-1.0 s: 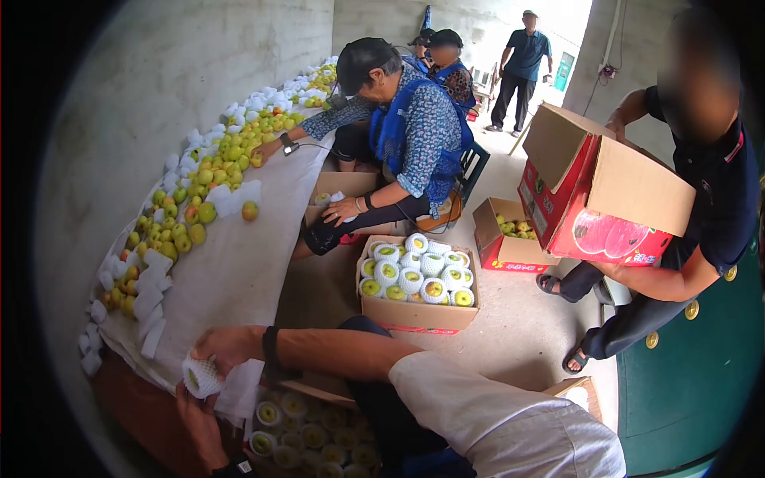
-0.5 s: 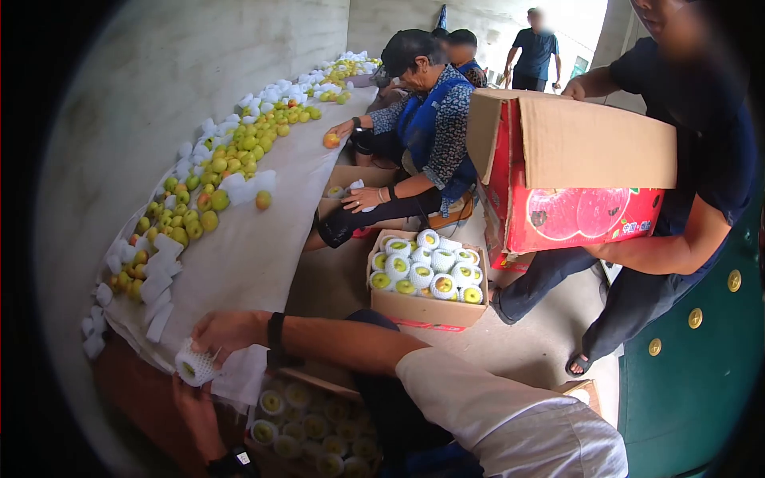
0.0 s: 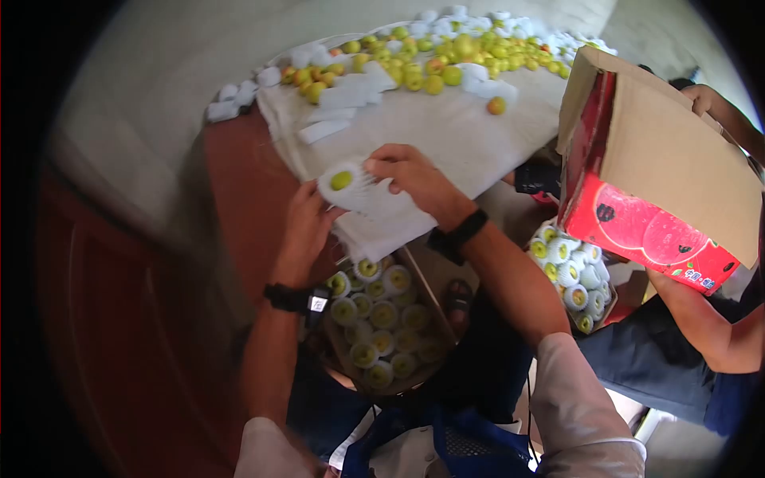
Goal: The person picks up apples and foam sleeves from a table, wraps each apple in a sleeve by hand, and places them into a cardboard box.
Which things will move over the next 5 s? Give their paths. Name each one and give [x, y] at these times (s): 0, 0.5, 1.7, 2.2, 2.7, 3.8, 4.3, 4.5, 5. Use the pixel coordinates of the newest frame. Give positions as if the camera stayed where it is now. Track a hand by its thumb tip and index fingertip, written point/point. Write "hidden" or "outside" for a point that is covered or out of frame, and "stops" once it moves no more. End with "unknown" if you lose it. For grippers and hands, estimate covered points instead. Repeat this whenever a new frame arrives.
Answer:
green apple in white foam sleeve: [345, 184] [334, 192] [328, 198] [324, 198] [327, 192] [331, 191] [344, 203] stops
left hand: [326, 185]/[335, 174] [315, 188]/[320, 186] [305, 200]/[319, 191] [305, 201]/[317, 189] [307, 185]/[328, 177] [308, 187]/[330, 177] [340, 210]/[336, 189] [340, 207]/[338, 188] [331, 199]/[337, 191]
right hand: [368, 165]/[367, 171] [355, 186]/[355, 183] [347, 184]/[338, 189] [338, 194]/[340, 189] [340, 183]/[342, 182] [361, 175]/[352, 177] [362, 171]/[358, 187] [365, 170]/[359, 183] [355, 196]/[353, 182]

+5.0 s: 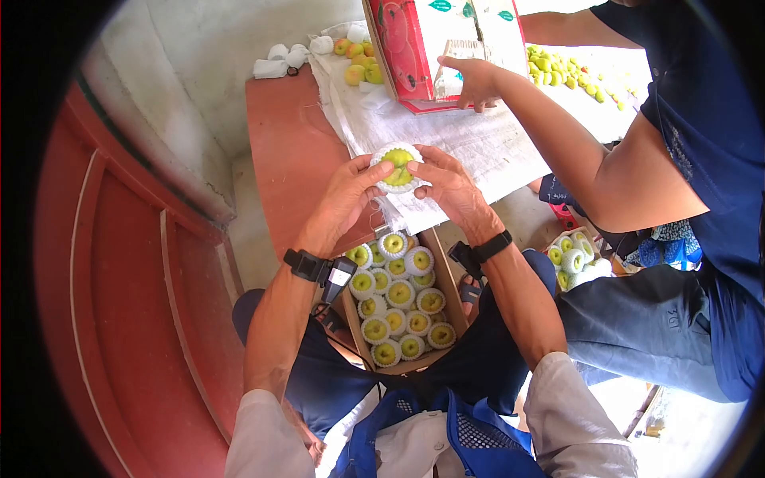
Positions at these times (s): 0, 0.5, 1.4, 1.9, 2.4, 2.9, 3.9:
green apple in white foam sleeve: [397, 167] [398, 160] [391, 178] [401, 226] [395, 271] [393, 268] hidden
left hand: [386, 163]/[389, 159] [375, 151]/[382, 150] [371, 164]/[383, 167] [363, 152]/[370, 168] [331, 127]/[350, 138] [321, 121]/[339, 126] [335, 125]/[344, 130]
right hand: [414, 164]/[408, 153] [419, 156]/[411, 145] [381, 205]/[393, 155] [402, 250]/[402, 206] [392, 281]/[397, 251] [396, 277]/[394, 255] [481, 163]/[487, 181]

